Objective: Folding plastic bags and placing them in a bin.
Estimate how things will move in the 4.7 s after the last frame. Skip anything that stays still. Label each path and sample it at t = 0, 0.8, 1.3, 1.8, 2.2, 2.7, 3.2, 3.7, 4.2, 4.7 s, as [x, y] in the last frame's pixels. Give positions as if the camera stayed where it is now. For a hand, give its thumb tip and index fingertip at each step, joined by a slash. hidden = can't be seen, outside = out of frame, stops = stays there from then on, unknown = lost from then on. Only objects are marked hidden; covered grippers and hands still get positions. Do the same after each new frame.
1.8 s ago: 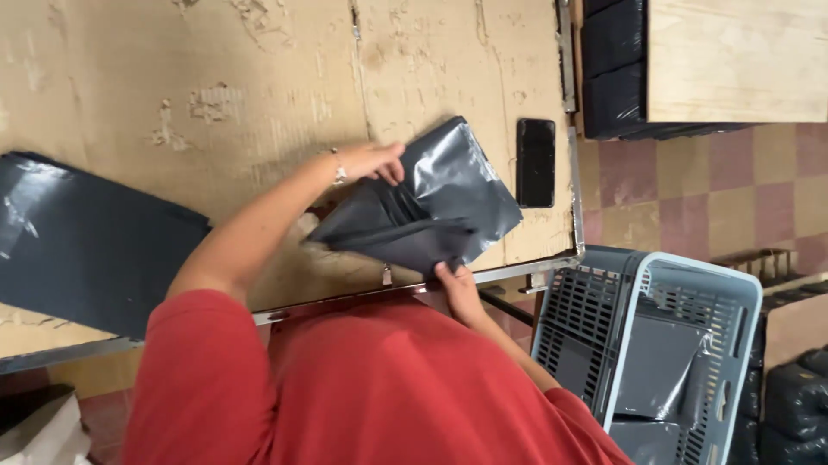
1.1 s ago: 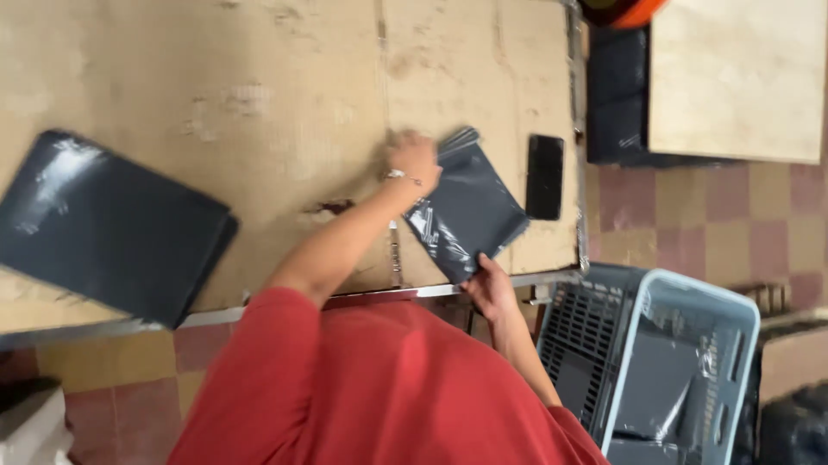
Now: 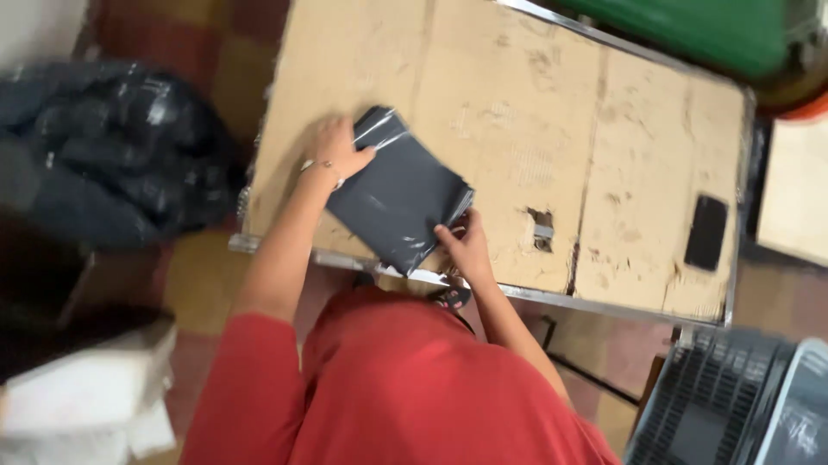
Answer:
dark gray plastic bag bundle: [399, 194] [738, 409] outside outside hidden hidden hidden hidden hidden hidden
dark gray plastic bag bundle: [388, 207] [624, 366] hidden hidden hidden hidden hidden hidden hidden hidden
dark gray plastic bag bundle: hidden hidden hidden hidden hidden outside outside [478, 168] [433, 118] [433, 85]
dark gray plastic bag bundle: hidden hidden hidden hidden hidden outside [676, 2] [646, 114] stops
left hand: [372, 151]/[348, 130] [669, 367]/[704, 346] [698, 392]/[701, 388] [573, 239]/[571, 237] [463, 80]/[457, 81] outside [409, 70]/[405, 83] [356, 317]/[319, 286] [388, 74]/[367, 34] [334, 165]/[317, 165]
right hand: [438, 228]/[459, 208] [715, 439]/[735, 432] outside [765, 452]/outside [590, 171]/[596, 162] [645, 42]/[612, 58] [606, 177]/[607, 181] [498, 246]/[496, 230] [521, 158]/[523, 157] [502, 193]/[523, 185]

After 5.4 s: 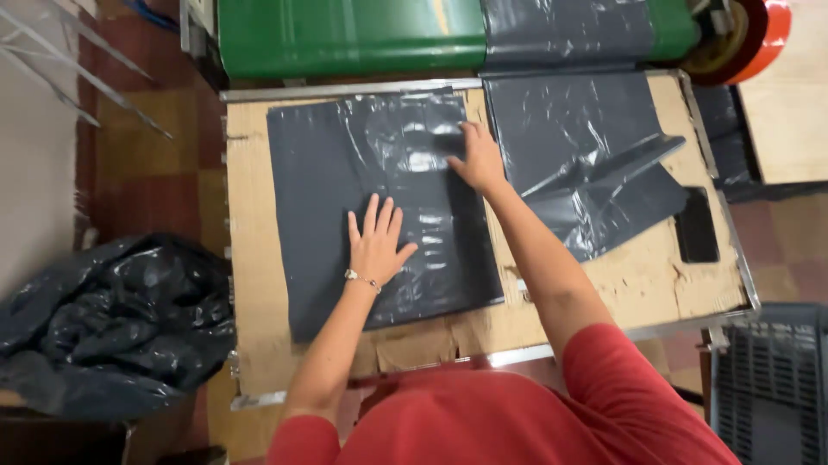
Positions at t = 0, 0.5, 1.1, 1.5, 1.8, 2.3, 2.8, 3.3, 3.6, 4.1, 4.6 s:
dark gray plastic bag bundle: [382, 207] [383, 204] [391, 256] [393, 264] [392, 264] [406, 305] [370, 278] stops
dark gray plastic bag bundle: [582, 129] [582, 129] [582, 129] [582, 129] [582, 129] [582, 129] [582, 129] [593, 147] [609, 140] [704, 215] [715, 256]
left hand: [413, 247]/[397, 212] [347, 185]/[359, 182] [292, 212]/[274, 208] [391, 247]/[379, 211] [353, 326]/[332, 276] [371, 295]/[372, 303] [328, 265]/[309, 257] [545, 237]/[556, 226] [545, 236]/[556, 226] [635, 319]/[663, 312] [614, 300]/[593, 297]
right hand: [451, 159]/[463, 126] [431, 131]/[434, 111] [472, 284]/[466, 268] [377, 251]/[385, 207] [427, 251]/[445, 210] [420, 372]/[407, 359] [509, 310]/[495, 303] [670, 161]/[688, 142] [674, 147]/[684, 142] [757, 240]/[752, 227] [798, 302]/[801, 307]

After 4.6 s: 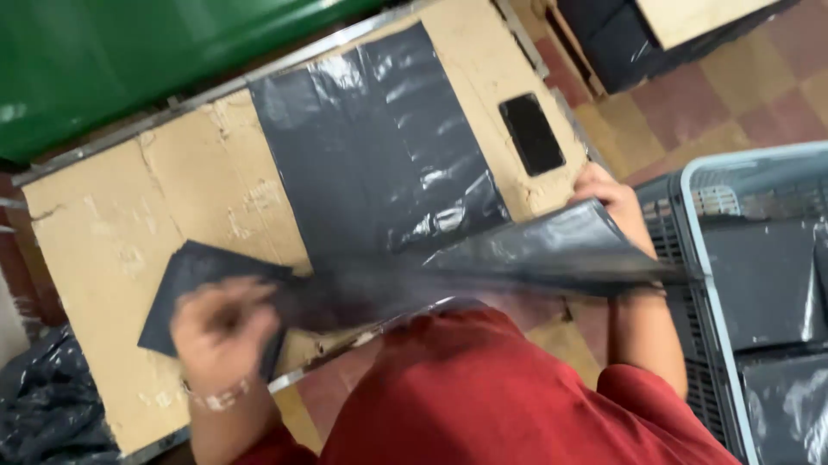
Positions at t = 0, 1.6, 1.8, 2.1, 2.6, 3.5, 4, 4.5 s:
dark gray plastic bag bundle: [194, 284] [194, 284] [194, 284] [194, 284] [194, 284] [194, 284] [194, 284] [234, 310]
dark gray plastic bag bundle: [395, 207] [371, 177] [383, 201] [385, 210] [402, 203] [454, 202] [276, 274] [207, 317]
left hand: [269, 296]/[267, 296] [279, 181]/[299, 183] [277, 191]/[298, 188] [305, 210]/[287, 196] [396, 295]/[386, 294] [419, 186]/[402, 178] [235, 293]/[200, 298] [180, 289]/[160, 289]
right hand: [567, 204]/[572, 207] [432, 128]/[430, 121] [480, 202]/[470, 200] [492, 219]/[482, 213] [400, 270]/[389, 252] [494, 238]/[493, 242] [363, 265]/[359, 251] [268, 319]/[275, 310]

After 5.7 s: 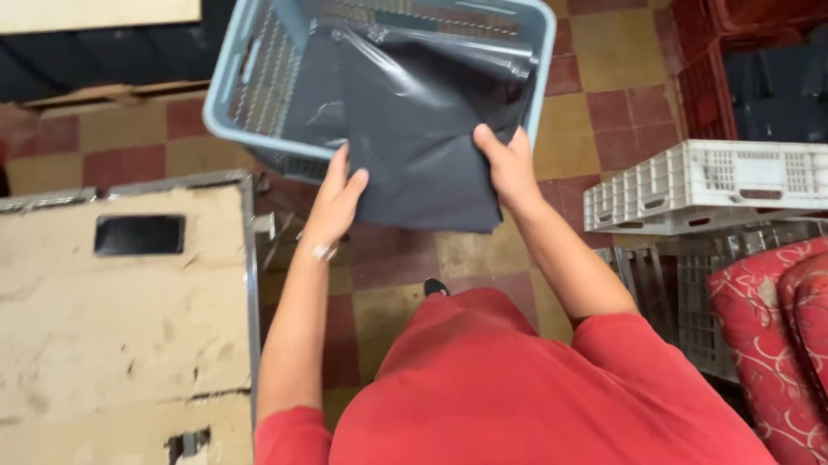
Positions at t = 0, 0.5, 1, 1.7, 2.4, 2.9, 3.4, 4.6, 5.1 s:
dark gray plastic bag bundle: [433, 127] [479, 86] [466, 124] [441, 131] [362, 211] hidden hidden hidden hidden
left hand: [360, 172]/[350, 140] [415, 140]/[406, 114] [465, 191]/[442, 177] [461, 185]/[448, 178] outside outside outside outside outside
right hand: [478, 124]/[481, 120] [497, 86]/[524, 33] [427, 83]/[420, 66] [427, 60]/[422, 49] [154, 387]/[150, 378] [159, 412]/[143, 387] [162, 409]/[146, 382] [17, 399]/[26, 382] outside

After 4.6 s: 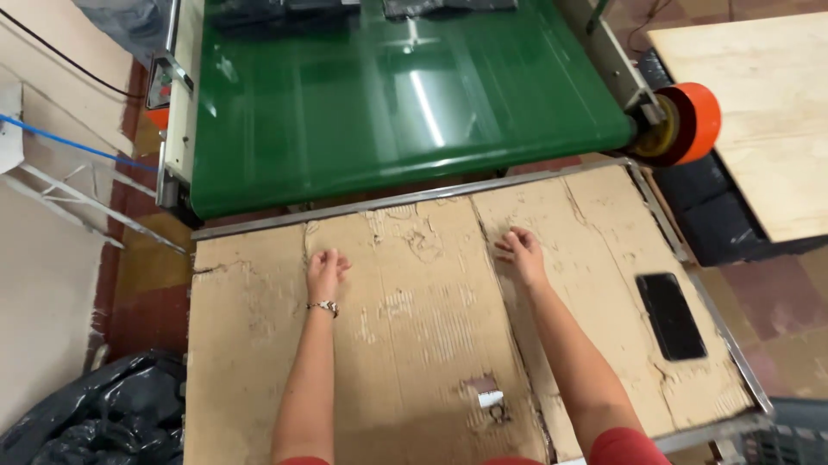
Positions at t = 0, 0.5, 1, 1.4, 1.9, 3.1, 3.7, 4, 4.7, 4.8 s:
dark gray plastic bag bundle: [282, 15] [282, 15] [290, 189] [283, 366] outside [301, 326] [281, 356] [293, 384] [298, 353] [304, 349]
dark gray plastic bag bundle: [448, 8] [448, 8] [507, 158] [543, 254] stops
left hand: [333, 246]/[332, 251] [300, 213]/[318, 210] [284, 297]/[286, 307] [175, 452]/[219, 418] outside [242, 324]/[219, 302] outside outside [312, 365]/[287, 339] [312, 345]/[287, 323]
right hand: [508, 231]/[511, 226] [515, 167]/[498, 170] [527, 276]/[507, 282] [412, 348]/[428, 348] [433, 411]/[447, 363] [386, 276]/[406, 268] [434, 410]/[448, 403] [453, 402]/[457, 397] [368, 364]/[369, 333] [369, 324]/[378, 298]

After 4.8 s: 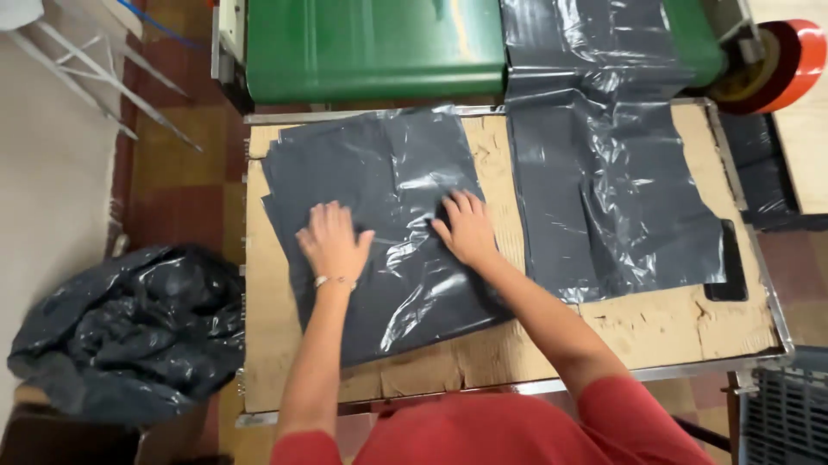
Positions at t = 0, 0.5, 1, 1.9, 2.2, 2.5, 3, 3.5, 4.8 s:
dark gray plastic bag bundle: [386, 232] [391, 221] [390, 268] [398, 279] [400, 282] [407, 336] [395, 302] [380, 315] [380, 315]
dark gray plastic bag bundle: [608, 155] [608, 155] [608, 155] [608, 155] [608, 155] [608, 155] [608, 155] [604, 132] [612, 124]
left hand: [372, 240]/[350, 215] [397, 219]/[391, 214] [296, 223]/[326, 222] [370, 294]/[343, 256] [359, 369]/[350, 351] [395, 367]/[389, 364] [339, 298]/[320, 300] [570, 322]/[571, 280] [597, 289]/[577, 254]
right hand: [429, 226]/[439, 203] [440, 147]/[456, 136] [478, 230]/[477, 232] [450, 263]/[456, 227] [408, 353]/[403, 308] [419, 400]/[411, 394] [481, 340]/[475, 338] [663, 205]/[693, 194] [712, 144]/[717, 148]

